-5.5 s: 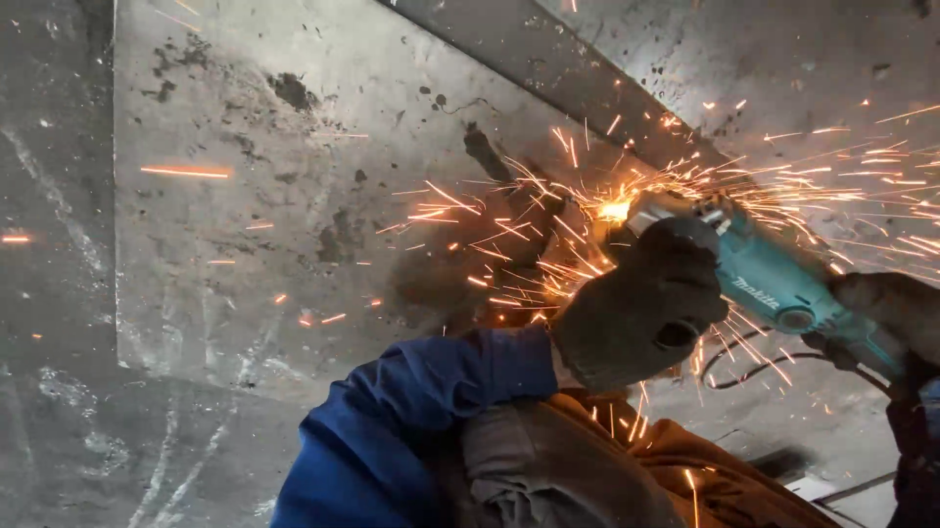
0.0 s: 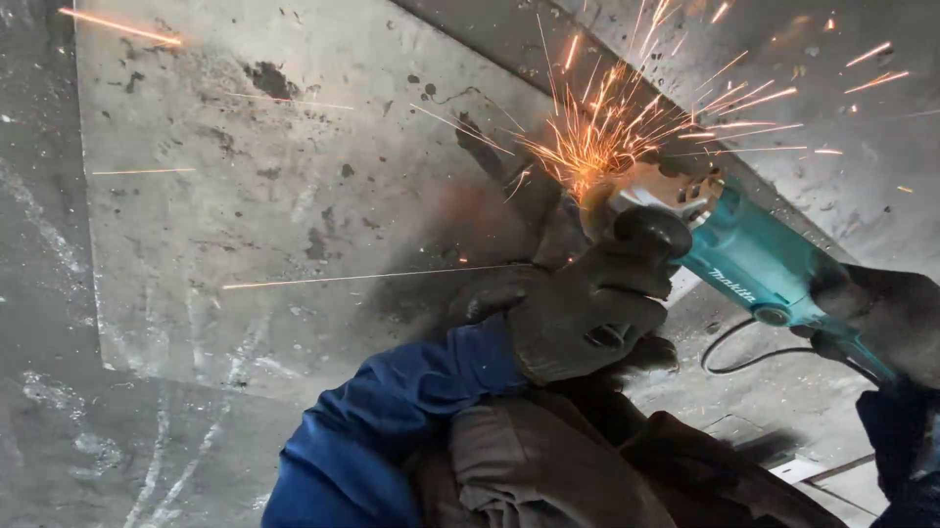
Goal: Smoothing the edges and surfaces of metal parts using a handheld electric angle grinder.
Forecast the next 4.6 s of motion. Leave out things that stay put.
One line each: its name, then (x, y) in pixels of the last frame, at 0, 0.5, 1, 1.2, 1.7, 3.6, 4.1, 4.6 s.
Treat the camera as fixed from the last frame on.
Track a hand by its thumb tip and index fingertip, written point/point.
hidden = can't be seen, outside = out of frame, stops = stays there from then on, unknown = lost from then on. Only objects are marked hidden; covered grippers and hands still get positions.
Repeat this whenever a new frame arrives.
teal angle grinder: (742, 252) (743, 217) (737, 216) (718, 213) (698, 206) (696, 191) (693, 190) (674, 191)
left hand: (658, 352)/(659, 324) (623, 325)/(633, 256) (634, 296)/(627, 306) (598, 313)/(626, 296) (603, 283)/(604, 288) (590, 263)/(593, 277) (572, 287)/(594, 277) (597, 269)/(577, 265)

